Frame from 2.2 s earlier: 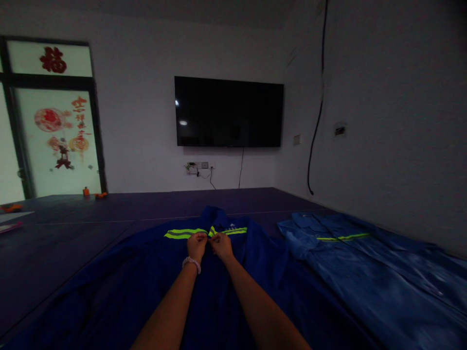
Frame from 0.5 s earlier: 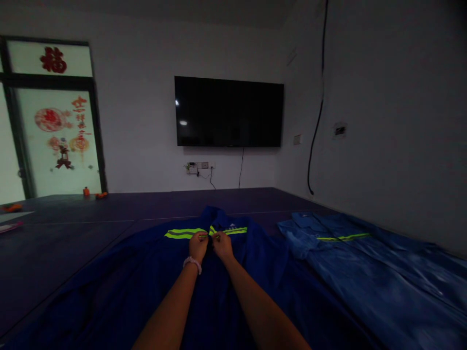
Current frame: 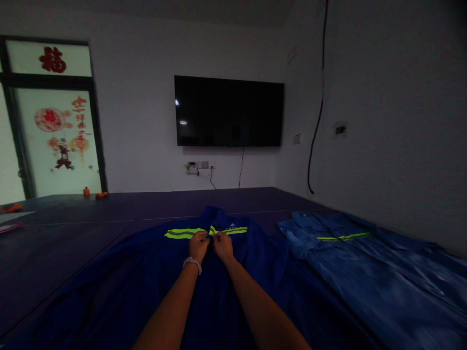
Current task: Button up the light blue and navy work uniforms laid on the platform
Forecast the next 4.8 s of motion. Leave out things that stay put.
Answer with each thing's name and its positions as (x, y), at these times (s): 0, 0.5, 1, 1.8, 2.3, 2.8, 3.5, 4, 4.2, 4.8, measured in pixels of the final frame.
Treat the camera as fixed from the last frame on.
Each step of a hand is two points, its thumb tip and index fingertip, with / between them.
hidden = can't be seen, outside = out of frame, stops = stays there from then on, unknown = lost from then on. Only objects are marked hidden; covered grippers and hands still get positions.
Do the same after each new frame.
left hand: (209, 239)/(208, 234) (207, 242)/(208, 235) (207, 242)/(208, 234) (208, 240)/(207, 235) (204, 251)/(208, 244) (206, 264)/(210, 252) (206, 263)/(211, 263) (207, 258)/(210, 259) (207, 256)/(209, 257) (205, 259)/(209, 255)
right hand: (213, 235)/(211, 239) (211, 236)/(211, 240) (214, 238)/(211, 242) (213, 239)/(210, 242) (211, 259)/(209, 262) (211, 268)/(211, 267) (213, 250)/(211, 260) (212, 260)/(214, 263) (216, 261)/(215, 263) (214, 255)/(209, 258)

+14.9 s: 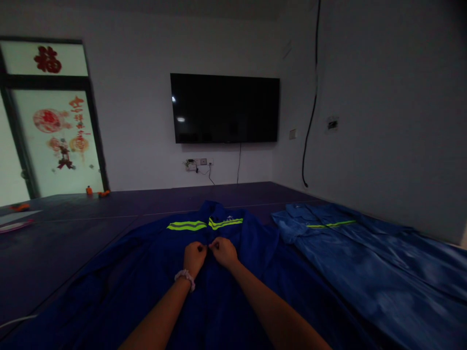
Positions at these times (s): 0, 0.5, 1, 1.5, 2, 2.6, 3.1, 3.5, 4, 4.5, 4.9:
left hand: (205, 246)/(206, 255) (205, 246)/(207, 253) (207, 249)/(207, 254) (208, 252)/(207, 253) (207, 250)/(207, 253) (207, 242)/(206, 254) (212, 251)/(210, 266) (205, 265)/(205, 278) (207, 285)/(212, 287) (212, 291)/(211, 295) (210, 290)/(211, 288)
right hand: (211, 247)/(211, 248) (211, 245)/(211, 248) (211, 245)/(211, 248) (211, 246)/(211, 248) (212, 244)/(210, 247) (211, 245)/(208, 245) (211, 247)/(209, 247) (214, 241)/(214, 258) (212, 276)/(212, 278) (221, 279)/(216, 280) (212, 290)/(217, 290)

